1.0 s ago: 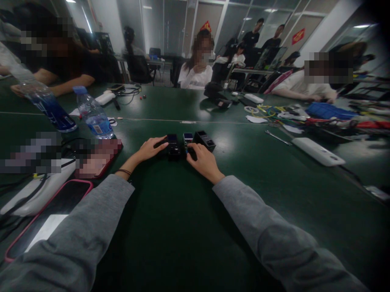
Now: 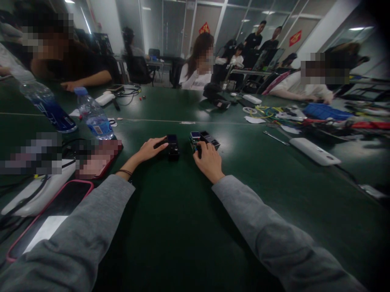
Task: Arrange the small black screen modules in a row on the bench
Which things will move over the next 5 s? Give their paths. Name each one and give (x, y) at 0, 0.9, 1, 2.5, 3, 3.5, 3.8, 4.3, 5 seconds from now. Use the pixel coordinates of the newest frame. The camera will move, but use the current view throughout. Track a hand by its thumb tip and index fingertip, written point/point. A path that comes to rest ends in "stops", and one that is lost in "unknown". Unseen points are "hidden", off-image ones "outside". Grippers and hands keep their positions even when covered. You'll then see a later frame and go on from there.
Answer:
black plastic module cover: (172, 145) (176, 136) (181, 132) (182, 143) (180, 143) (181, 144) stops
right hand: (197, 152)/(198, 145) (173, 148)/(176, 132) (177, 146)/(181, 130) (181, 148)/(182, 141) (184, 149)/(184, 141) (184, 160)/(180, 146) (186, 158)/(182, 145) (198, 151)/(195, 143) (190, 155)/(186, 145)

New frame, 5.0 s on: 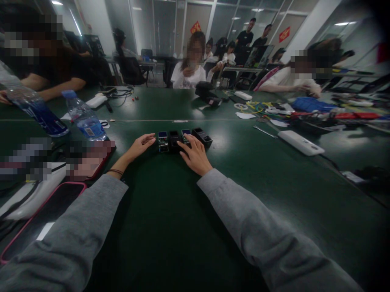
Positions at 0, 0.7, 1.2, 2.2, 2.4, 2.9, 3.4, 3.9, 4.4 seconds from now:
left hand: (155, 140)/(156, 135) (155, 139)/(156, 135) (154, 139)/(156, 135) (161, 152)/(156, 132) (161, 151)/(156, 133) (159, 145)/(155, 131) (198, 156)/(197, 157) (250, 196)/(243, 196) outside
right hand: (182, 152)/(177, 143) (200, 144)/(201, 135) (199, 143)/(201, 135) (198, 142)/(201, 136) (198, 142)/(200, 136) (200, 139)/(202, 134) (226, 128)/(217, 136) (215, 132)/(214, 136) (215, 132)/(212, 138)

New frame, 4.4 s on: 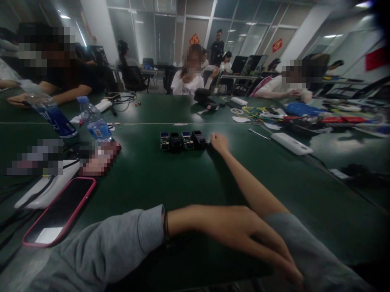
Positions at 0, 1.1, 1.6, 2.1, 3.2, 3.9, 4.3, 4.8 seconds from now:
left hand: outside (222, 172)/(216, 170) (247, 221)/(236, 210) (253, 194)/(237, 197) (151, 140)/(149, 146) (155, 142)/(152, 146) (155, 142)/(152, 146) (154, 138)/(152, 138)
right hand: (213, 134)/(211, 140) (213, 132)/(213, 135) (216, 129)/(213, 134) (215, 128)/(210, 135) (210, 136)/(208, 134) (196, 141)/(194, 135) (190, 148)/(188, 141) (191, 148)/(188, 141)

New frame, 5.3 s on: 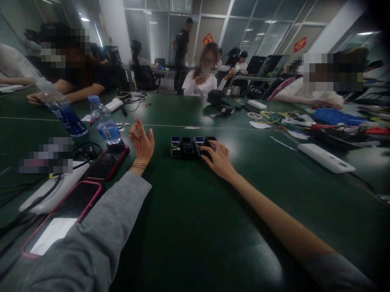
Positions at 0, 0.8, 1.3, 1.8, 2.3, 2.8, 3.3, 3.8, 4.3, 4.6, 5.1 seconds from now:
left hand: (151, 131)/(137, 119) (152, 131)/(139, 117) (153, 132)/(141, 118) (160, 144)/(161, 139) (162, 142)/(163, 137) (178, 159)/(173, 134) (178, 157)/(172, 134) (161, 143)/(160, 137) (162, 146)/(161, 140) stops
right hand: (204, 155)/(202, 148) (204, 155)/(207, 139) (204, 156)/(207, 139) (204, 156)/(205, 141) (204, 155)/(204, 142) (216, 145)/(215, 139) (214, 146)/(211, 141) (222, 143)/(217, 139) (209, 150)/(208, 139) (201, 157)/(198, 146) (205, 154)/(199, 146)

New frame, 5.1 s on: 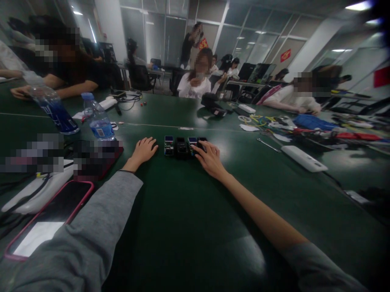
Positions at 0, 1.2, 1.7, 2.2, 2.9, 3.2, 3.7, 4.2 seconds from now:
right hand: (198, 154)/(193, 146) (201, 153)/(204, 142) (205, 152)/(208, 140) (202, 156)/(204, 140) (203, 150)/(203, 142) (213, 145)/(223, 130) (202, 150)/(201, 141) (204, 153)/(204, 141)

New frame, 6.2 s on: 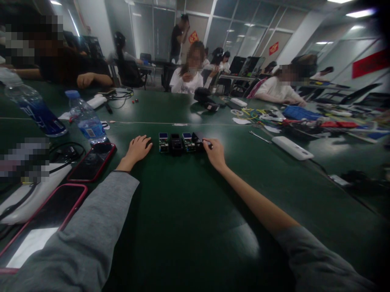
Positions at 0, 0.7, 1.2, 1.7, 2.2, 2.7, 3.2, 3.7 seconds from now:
black plastic module cover: (200, 142) (201, 140) (203, 142) (239, 157) (317, 190) stops

